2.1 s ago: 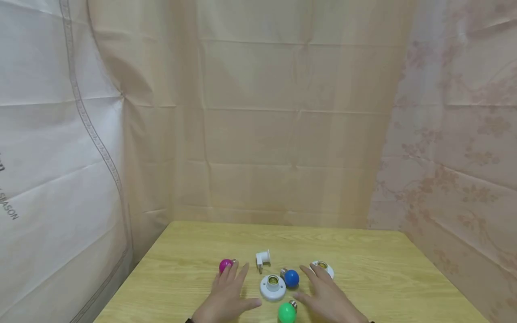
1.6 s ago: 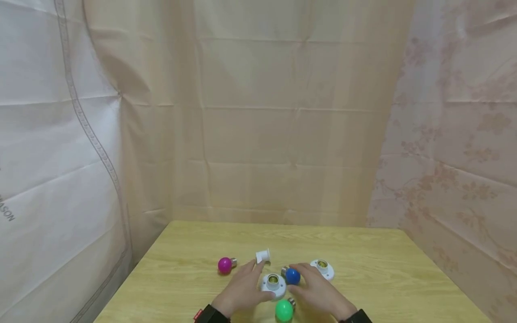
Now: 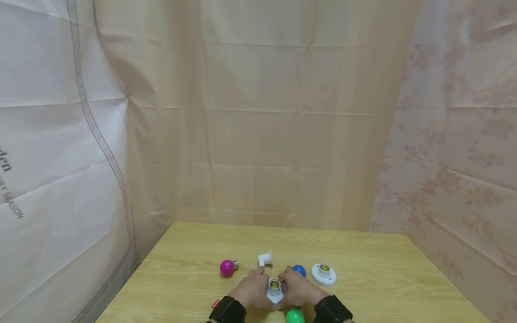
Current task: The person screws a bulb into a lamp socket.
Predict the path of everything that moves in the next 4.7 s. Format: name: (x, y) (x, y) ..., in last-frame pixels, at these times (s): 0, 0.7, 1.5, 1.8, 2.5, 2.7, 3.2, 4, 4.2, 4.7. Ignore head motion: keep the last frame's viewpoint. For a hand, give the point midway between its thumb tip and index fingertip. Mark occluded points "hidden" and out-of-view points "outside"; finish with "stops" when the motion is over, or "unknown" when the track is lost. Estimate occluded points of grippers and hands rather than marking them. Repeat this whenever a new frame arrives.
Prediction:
round white lamp socket: (275, 290) (275, 288) (276, 276) (276, 272) (272, 273) (271, 273) (269, 266) (270, 263) stops
left hand: (275, 296) (274, 296) (275, 278) (274, 275) (277, 275) (277, 274) (276, 269) (276, 264) stops
right hand: (276, 296) (276, 295) (279, 279) (281, 275) (277, 279) (276, 278) (284, 269) (292, 275) (293, 275) (291, 269)

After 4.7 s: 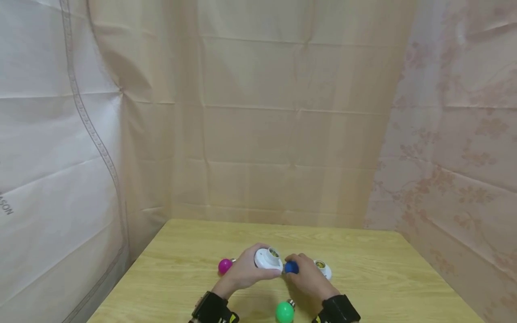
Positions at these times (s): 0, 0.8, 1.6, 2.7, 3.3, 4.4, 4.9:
blue light bulb: (291, 267) (294, 245) (293, 244) (287, 252) stops
right hand: (287, 267) (292, 243) (290, 242) (284, 250) stops

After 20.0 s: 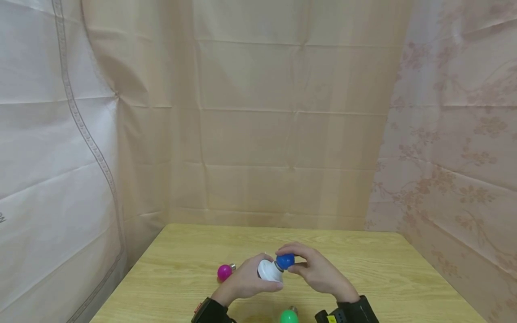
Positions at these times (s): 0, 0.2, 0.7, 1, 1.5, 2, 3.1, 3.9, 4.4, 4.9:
round white lamp socket: (271, 271) (270, 270) (271, 271) (271, 272) (271, 273) (271, 272) (271, 263) (273, 270) (277, 275) (280, 281)
blue light bulb: (285, 261) (284, 260) (285, 261) (285, 261) (286, 261) (286, 259) (278, 245) (273, 253) (277, 258) (280, 266)
left hand: (277, 274) (277, 274) (277, 275) (278, 276) (278, 276) (279, 274) (274, 260) (276, 271) (281, 277) (281, 288)
right hand: (284, 260) (283, 260) (283, 260) (282, 260) (281, 259) (281, 256) (274, 268) (276, 272) (281, 277) (284, 284)

